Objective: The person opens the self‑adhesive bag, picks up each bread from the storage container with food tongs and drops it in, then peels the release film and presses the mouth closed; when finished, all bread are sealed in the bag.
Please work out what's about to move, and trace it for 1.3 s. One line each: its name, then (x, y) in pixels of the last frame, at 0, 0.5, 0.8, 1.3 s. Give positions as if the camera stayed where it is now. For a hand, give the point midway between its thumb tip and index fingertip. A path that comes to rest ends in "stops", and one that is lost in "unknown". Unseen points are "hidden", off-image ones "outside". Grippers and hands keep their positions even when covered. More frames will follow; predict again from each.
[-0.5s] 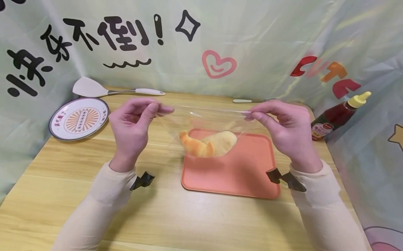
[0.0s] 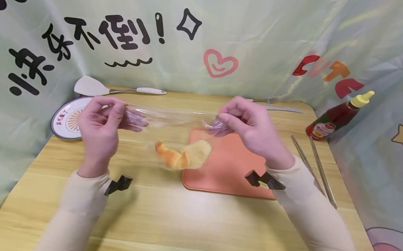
clear plastic bag with bread: (178, 142) (149, 152) (150, 145) hidden
left hand: (126, 104) (109, 113) (118, 108) unknown
right hand: (222, 118) (186, 124) (182, 116) unknown

